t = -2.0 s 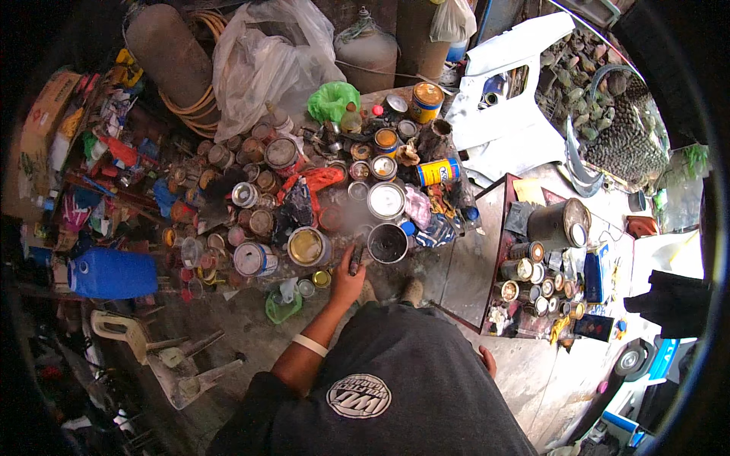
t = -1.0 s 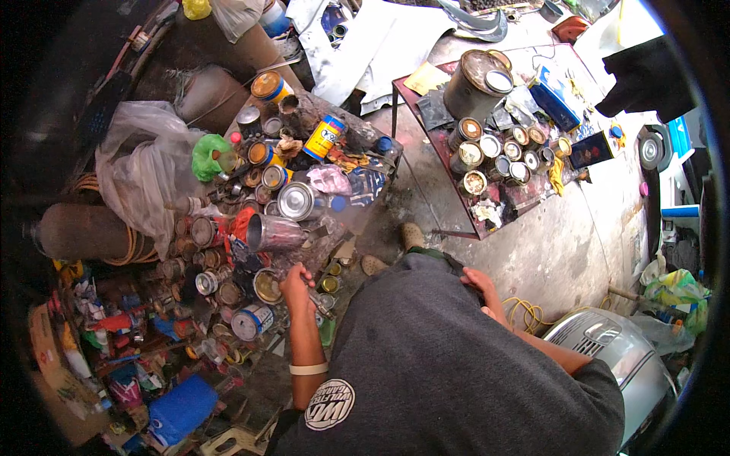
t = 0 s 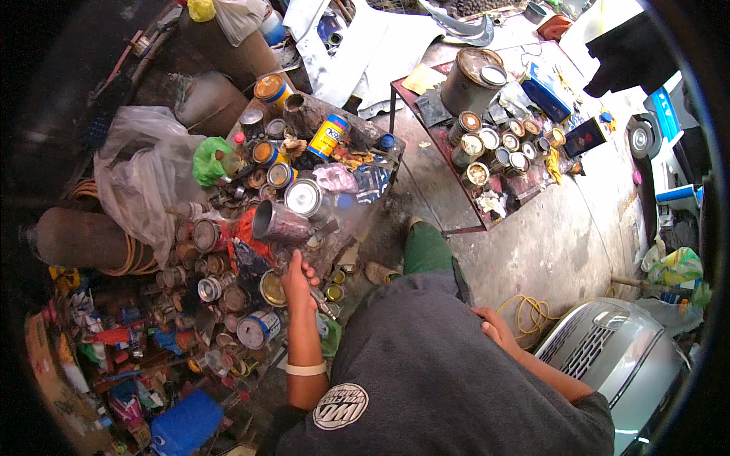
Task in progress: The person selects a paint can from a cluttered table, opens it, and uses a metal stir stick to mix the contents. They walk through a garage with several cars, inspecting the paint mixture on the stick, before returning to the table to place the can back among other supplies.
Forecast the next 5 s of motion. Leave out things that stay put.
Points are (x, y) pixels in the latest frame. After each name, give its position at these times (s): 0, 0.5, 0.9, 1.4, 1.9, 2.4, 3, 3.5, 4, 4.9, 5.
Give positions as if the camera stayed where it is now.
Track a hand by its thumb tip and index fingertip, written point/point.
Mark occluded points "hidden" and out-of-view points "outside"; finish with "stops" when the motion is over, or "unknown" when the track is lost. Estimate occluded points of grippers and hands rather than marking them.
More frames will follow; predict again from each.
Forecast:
right hand: (485, 324)/(474, 315) (504, 344)/(485, 350) (491, 311)/(478, 326) (495, 318)/(476, 330) (494, 315)/(476, 333) stops

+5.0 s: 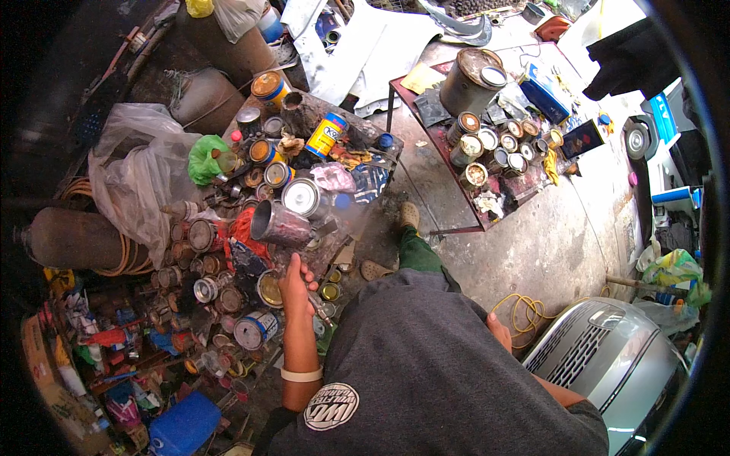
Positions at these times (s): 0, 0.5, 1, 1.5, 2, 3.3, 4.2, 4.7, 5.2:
right hand: (492, 312)/(476, 332) (494, 311)/(475, 329) (493, 311)/(472, 325) (491, 311)/(474, 331) (473, 322)/(489, 332) outside outside (490, 332)/(484, 308) (472, 321)/(476, 301)

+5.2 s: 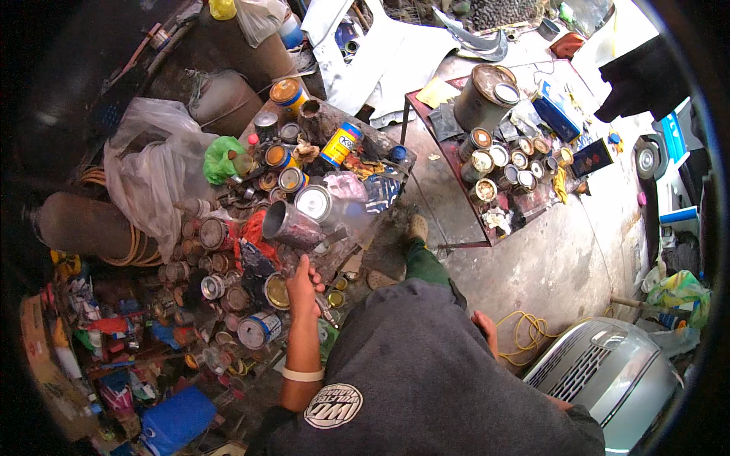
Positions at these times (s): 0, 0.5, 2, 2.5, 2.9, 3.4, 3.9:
paint spray gun with metal cup: (295, 228) (296, 230) (329, 243) (296, 238) (292, 235) stops
left hand: (303, 256)/(309, 268) (303, 257)/(309, 269) (327, 273)/(316, 264) (297, 260)/(310, 275) stops
right hand: (475, 335)/(479, 316) (472, 341)/(475, 318) (486, 311)/(486, 290) (477, 343)/(471, 313) stops

